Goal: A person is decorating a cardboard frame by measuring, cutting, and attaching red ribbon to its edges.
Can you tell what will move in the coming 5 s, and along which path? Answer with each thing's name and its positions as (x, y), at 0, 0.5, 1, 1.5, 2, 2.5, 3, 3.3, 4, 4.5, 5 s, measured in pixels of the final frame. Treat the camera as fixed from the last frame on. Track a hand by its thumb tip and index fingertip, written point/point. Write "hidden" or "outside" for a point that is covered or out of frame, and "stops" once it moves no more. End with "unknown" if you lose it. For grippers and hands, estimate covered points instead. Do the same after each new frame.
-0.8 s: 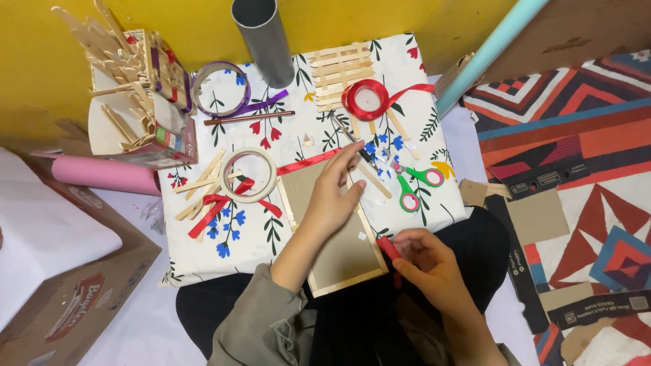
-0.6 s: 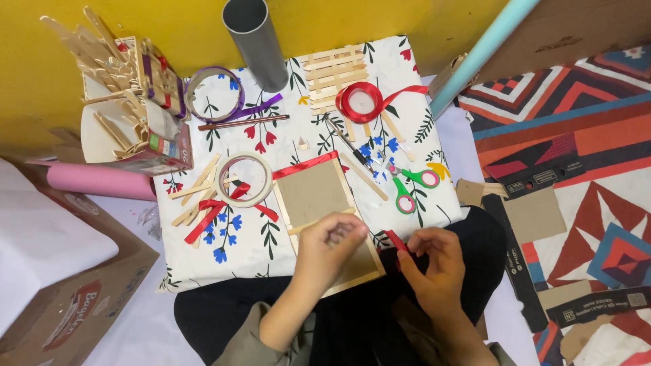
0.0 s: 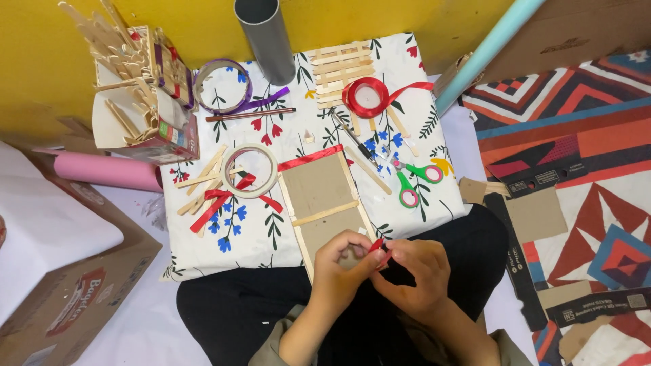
cut strip of red ribbon: (380, 252) (383, 246) (396, 230) (414, 235) (392, 229) (375, 213) stops
left hand: (381, 257)/(375, 253) (378, 256)/(378, 249) (376, 237)/(375, 207) (403, 263)/(403, 242) (394, 274)/(394, 267) (386, 254)/(387, 251) (389, 250)/(389, 242) (390, 251)/(391, 242) (392, 251)/(393, 244) (387, 252)/(387, 244) (384, 249)/(384, 244)
right hand: (375, 265)/(396, 249) (396, 258)/(400, 235) (405, 233)/(411, 227) (437, 238)/(444, 227) (394, 172)/(391, 167) (363, 150)/(362, 143) (351, 152)/(353, 149) stops

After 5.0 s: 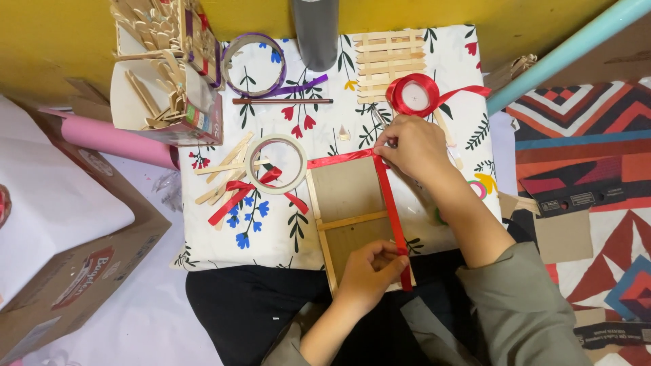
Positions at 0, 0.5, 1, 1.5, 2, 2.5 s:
left hand: (403, 262)/(403, 255) (399, 263)/(388, 245) (393, 276)/(401, 257) (401, 282)/(399, 252) (400, 281)/(398, 252) (397, 273)/(399, 252)

